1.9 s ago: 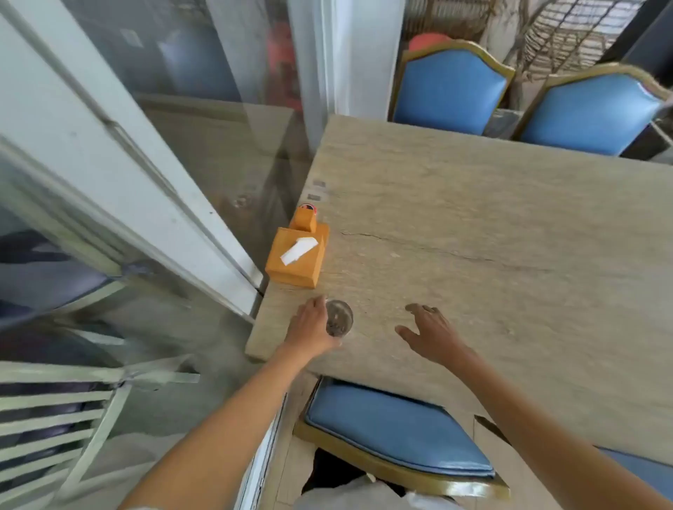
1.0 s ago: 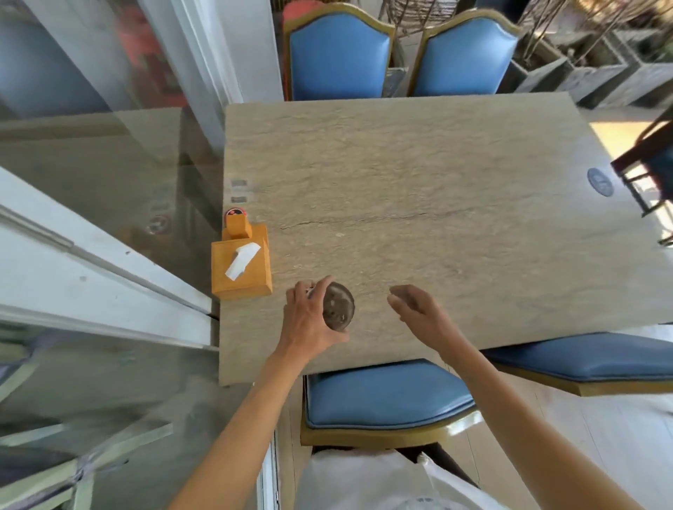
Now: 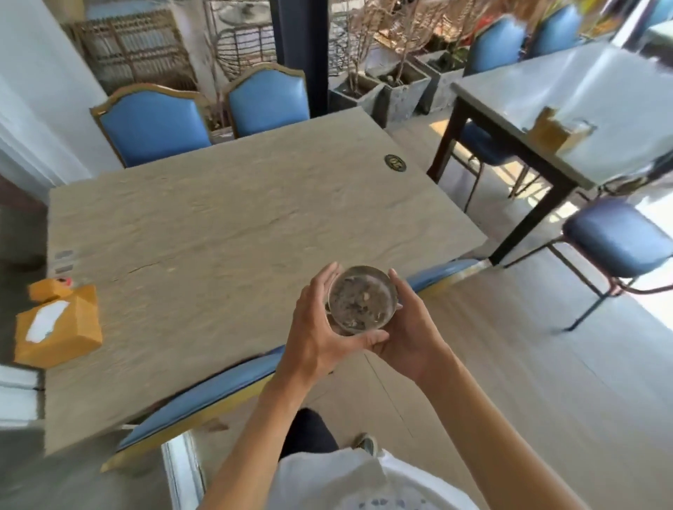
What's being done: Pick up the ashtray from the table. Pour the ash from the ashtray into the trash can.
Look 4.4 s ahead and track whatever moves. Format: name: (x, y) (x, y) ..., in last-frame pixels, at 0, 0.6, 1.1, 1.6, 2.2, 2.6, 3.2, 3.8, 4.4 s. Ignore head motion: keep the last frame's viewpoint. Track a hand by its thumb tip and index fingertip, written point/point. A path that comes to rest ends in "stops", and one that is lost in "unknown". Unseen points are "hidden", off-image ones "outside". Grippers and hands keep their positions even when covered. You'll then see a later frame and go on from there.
round metal ashtray: (362, 301) (484, 254) (563, 226) (629, 197) (557, 164) (524, 156) (481, 185) (468, 209) (448, 211)
trash can with black liner: hidden (452, 227) (452, 227) (452, 227) (452, 227) (452, 227) (452, 227) (443, 232) (434, 220)
left hand: (388, 337)/(337, 263) (447, 239)/(439, 230) (495, 215)/(484, 209) (549, 209)/(532, 202) (519, 175)/(503, 175) (491, 180)/(478, 185) (451, 222)/(454, 222) (441, 247)/(440, 252) (428, 233)/(425, 238)
right hand: (390, 274)/(352, 291) (505, 231)/(464, 240) (581, 207)/(539, 217) (642, 180)/(607, 188) (566, 145)/(540, 164) (527, 141)/(510, 157) (480, 176)/(471, 186) (466, 200)/(457, 213) (445, 203)/(441, 211)

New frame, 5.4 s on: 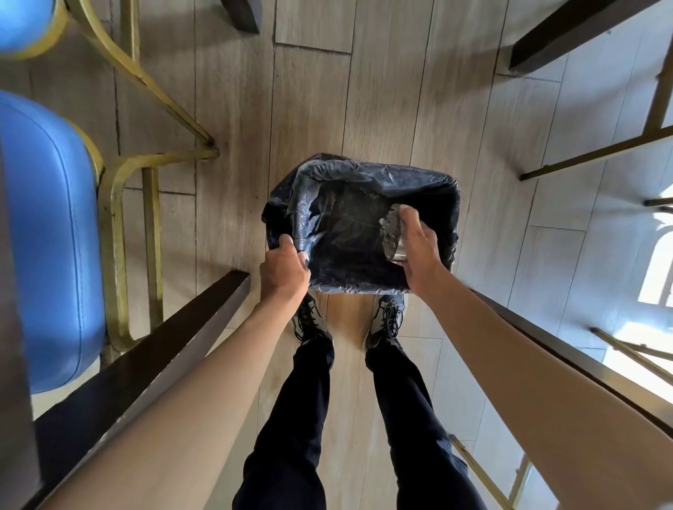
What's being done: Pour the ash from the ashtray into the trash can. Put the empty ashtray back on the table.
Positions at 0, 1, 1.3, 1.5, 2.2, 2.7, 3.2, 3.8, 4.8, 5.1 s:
round metal ashtray: (395, 233) (403, 233) (389, 230) (391, 232) (383, 235) (378, 254) (385, 254) (385, 252) (457, 291) (623, 477)
trash can with black liner: (368, 226) (368, 226) (369, 227) (370, 226) (368, 224) (368, 225) (368, 226) (368, 226) (374, 263) (374, 263)
left hand: (301, 252)/(292, 249) (301, 253)/(293, 249) (300, 255)/(293, 249) (300, 253)/(292, 247) (300, 254)/(292, 247) (300, 254)/(293, 247) (299, 254)/(292, 248) (299, 251)/(292, 249) (327, 313)/(317, 305) outside/(445, 473)
right hand: (398, 207)/(388, 220) (401, 208)/(393, 215) (380, 206)/(391, 206) (379, 209)/(387, 212) (366, 220)/(400, 216) (355, 245)/(389, 237) (361, 250)/(399, 239) (359, 250)/(400, 235) (502, 265)/(457, 271) outside/(582, 383)

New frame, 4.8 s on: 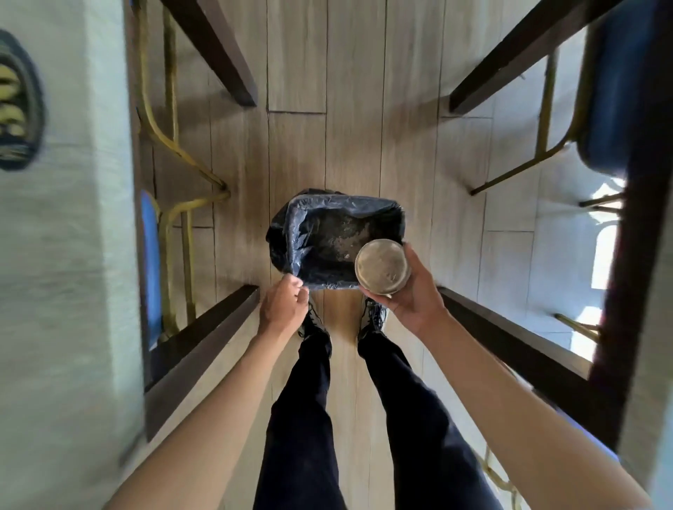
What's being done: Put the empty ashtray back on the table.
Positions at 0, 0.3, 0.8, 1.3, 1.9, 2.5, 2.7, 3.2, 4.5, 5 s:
round metal ashtray: (382, 266) (402, 312) outside hidden hidden hidden hidden outside outside outside
left hand: (306, 287)/(300, 285) (356, 343)/(342, 328) outside unknown
right hand: (403, 247)/(383, 255) (436, 274)/(408, 289) outside unknown

